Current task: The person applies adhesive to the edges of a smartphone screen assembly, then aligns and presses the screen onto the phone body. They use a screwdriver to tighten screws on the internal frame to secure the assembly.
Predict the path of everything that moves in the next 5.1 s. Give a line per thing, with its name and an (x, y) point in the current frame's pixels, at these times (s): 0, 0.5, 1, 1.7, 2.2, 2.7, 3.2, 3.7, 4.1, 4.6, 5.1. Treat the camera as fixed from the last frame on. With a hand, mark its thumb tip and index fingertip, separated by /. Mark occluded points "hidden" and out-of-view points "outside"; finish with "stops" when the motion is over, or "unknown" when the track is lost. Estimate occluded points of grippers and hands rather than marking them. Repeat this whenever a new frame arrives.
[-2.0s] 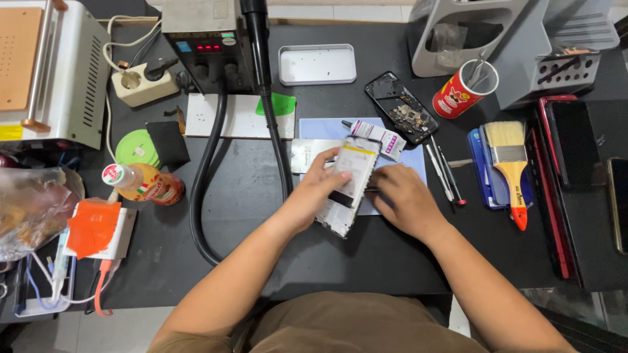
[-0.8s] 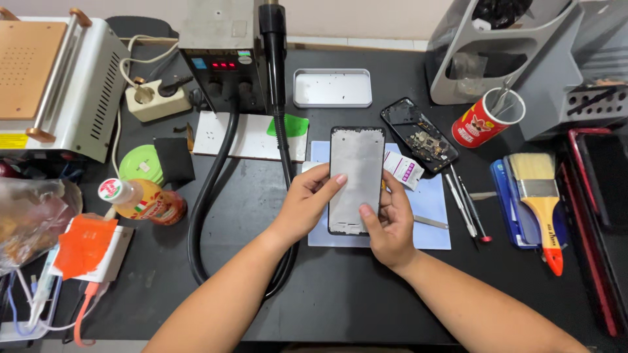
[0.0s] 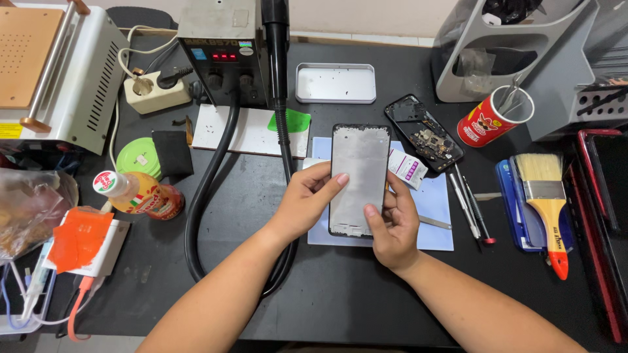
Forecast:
smartphone body frame: (358, 180) (336, 193) (311, 179) (375, 225) (365, 232) (361, 226) (356, 228) stops
white and purple adhesive tube: (402, 166) (402, 166) (393, 166) (406, 146) (418, 155) (410, 170) (385, 186) (375, 190) (374, 184) (411, 167) (417, 168)
small black tube cap: (364, 144) (364, 144) (362, 147) (384, 134) (401, 125) (393, 141) (357, 170) (348, 173) (341, 175) (342, 172) (343, 169)
left hand: (344, 178)/(353, 179) (345, 190)/(360, 160) (289, 157)/(338, 156) (370, 260)/(379, 200) (378, 263)/(371, 214) (376, 258)/(371, 205) (352, 187)/(355, 156) (346, 177)/(344, 180) (350, 182)/(343, 179) (326, 165)/(321, 173) (340, 174)/(338, 164)
right hand: (370, 209)/(385, 171) (354, 218)/(364, 178) (382, 177)/(398, 155) (397, 161)/(407, 138) (418, 161)/(417, 155) (400, 173)/(409, 170) (379, 193)/(385, 193) (371, 195)/(384, 187) (378, 186)/(379, 176) (409, 168)/(423, 167) (411, 167)/(428, 166)

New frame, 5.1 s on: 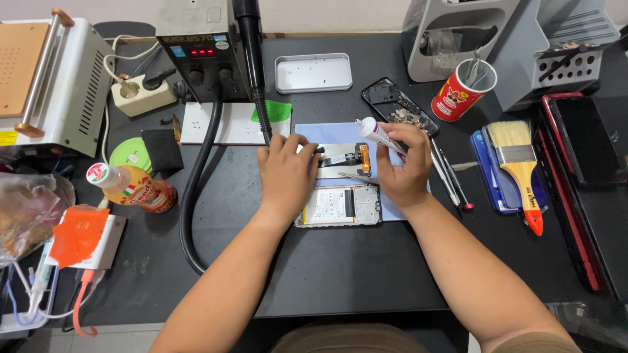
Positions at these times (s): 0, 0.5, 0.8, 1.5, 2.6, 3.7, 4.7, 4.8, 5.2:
smartphone body frame: (338, 206) (343, 204) (345, 208) (309, 171) (326, 191) (328, 190) stops
white and purple adhesive tube: (383, 137) (392, 130) (407, 119) (405, 116) (350, 162) (355, 167) stops
left hand: (318, 155)/(315, 146) (347, 233)/(347, 182) (348, 232)/(351, 186) (276, 136)/(335, 137) (304, 147)/(353, 163) stops
right hand: (380, 140)/(393, 135) (391, 137)/(395, 134) (397, 141)/(403, 113) (385, 138)/(413, 122) (349, 169)/(358, 157) (354, 167)/(361, 162) stops

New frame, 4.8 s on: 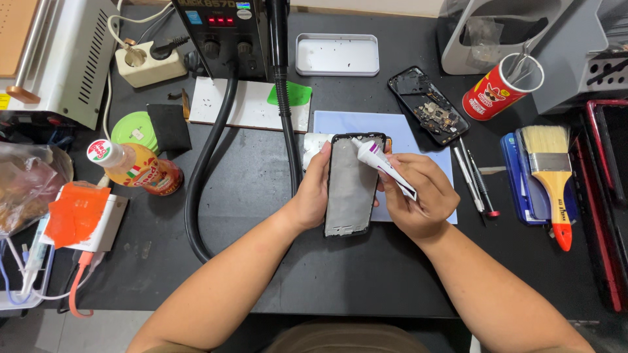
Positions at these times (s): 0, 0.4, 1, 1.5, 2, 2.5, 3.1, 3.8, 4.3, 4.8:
white and purple adhesive tube: (384, 165) (384, 166) (384, 165) (383, 166) (381, 168) (381, 169) (379, 171) (377, 174) (374, 177) (371, 180)
right hand: (381, 167)/(393, 161) (381, 167)/(393, 162) (382, 167)/(393, 162) (382, 168)/(392, 162) (379, 170)/(391, 165) (379, 171)/(390, 166) (378, 172)/(388, 168) (377, 174)/(387, 169) (373, 178)/(382, 171) (366, 181)/(378, 174)

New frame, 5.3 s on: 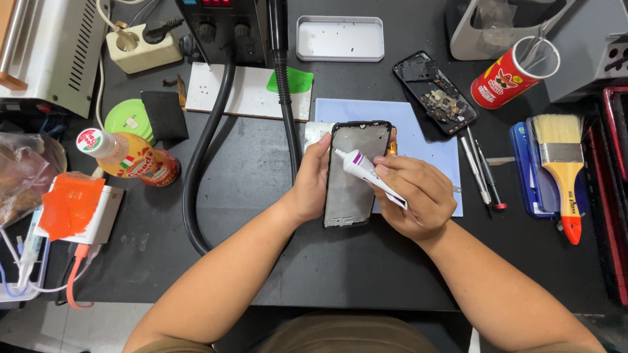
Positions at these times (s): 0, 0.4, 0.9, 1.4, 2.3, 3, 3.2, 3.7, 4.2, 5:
smartphone body frame: (353, 175) (352, 172) (350, 171) (347, 167) (340, 161) (334, 158) (332, 156) (329, 154) (325, 151) (320, 146)
white and purple adhesive tube: (370, 175) (367, 177) (364, 179) (361, 183) (352, 190) (349, 195) (347, 195) (345, 198) (343, 202) (341, 205)
left hand: (326, 136)/(376, 136) (323, 134)/(371, 135) (320, 129)/(379, 134) (315, 125)/(374, 127) (303, 118)/(370, 118) (297, 115)/(363, 113) (295, 113)/(361, 113) (292, 112)/(358, 109) (287, 109)/(354, 104) (280, 106)/(348, 99)
right hand: (367, 175)/(377, 167) (363, 179)/(375, 168) (361, 182)/(370, 172) (357, 185)/(367, 176) (353, 189)/(359, 180) (346, 196)/(351, 186) (347, 198)/(351, 188) (344, 200)/(348, 192) (342, 204)/(346, 195) (341, 208)/(343, 198)

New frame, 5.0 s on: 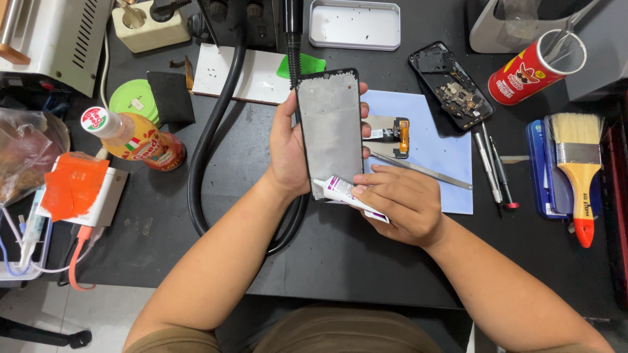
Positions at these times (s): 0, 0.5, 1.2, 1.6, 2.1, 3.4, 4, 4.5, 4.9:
smartphone body frame: (332, 134) (328, 133) (326, 130) (326, 129) (326, 129) (349, 135) stops
left hand: (292, 90)/(363, 87) (289, 86)/(362, 83) (287, 85)/(358, 81) (286, 84)/(357, 79) (287, 84)/(357, 81) (322, 99)/(376, 102) stops
right hand: (350, 200)/(354, 190) (349, 202)/(353, 192) (349, 205)/(352, 196) (348, 208)/(352, 196) (351, 210)/(353, 200) (362, 192)/(365, 180) stops

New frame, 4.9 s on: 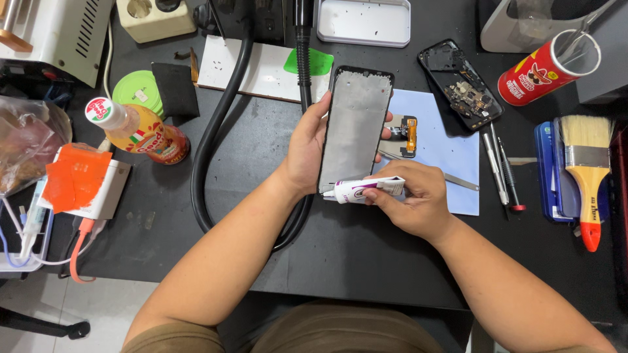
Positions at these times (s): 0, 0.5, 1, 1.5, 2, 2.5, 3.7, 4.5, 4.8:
smartphone body frame: (354, 130) (355, 130) (353, 129) (351, 127) (350, 126) (350, 124) (345, 121) (341, 119) (340, 118)
white and purple adhesive tube: (365, 190) (365, 190) (368, 188) (371, 187) (375, 184) (378, 182) (384, 178) (388, 175) (390, 173)
left hand: (326, 93)/(382, 96) (327, 94)/(382, 97) (325, 92)/(380, 95) (323, 90)/(378, 91) (321, 88)/(377, 88) (320, 88)/(376, 88) (314, 82)/(373, 81) (308, 79)/(366, 78) (306, 80)/(363, 78)
right hand: (367, 191)/(370, 183) (366, 191)/(368, 183) (370, 188)/(372, 182) (374, 186)/(376, 182) (377, 184)/(377, 179) (381, 180)/(382, 177) (386, 176)/(390, 176) (390, 172)/(394, 172) (392, 171)/(397, 172)

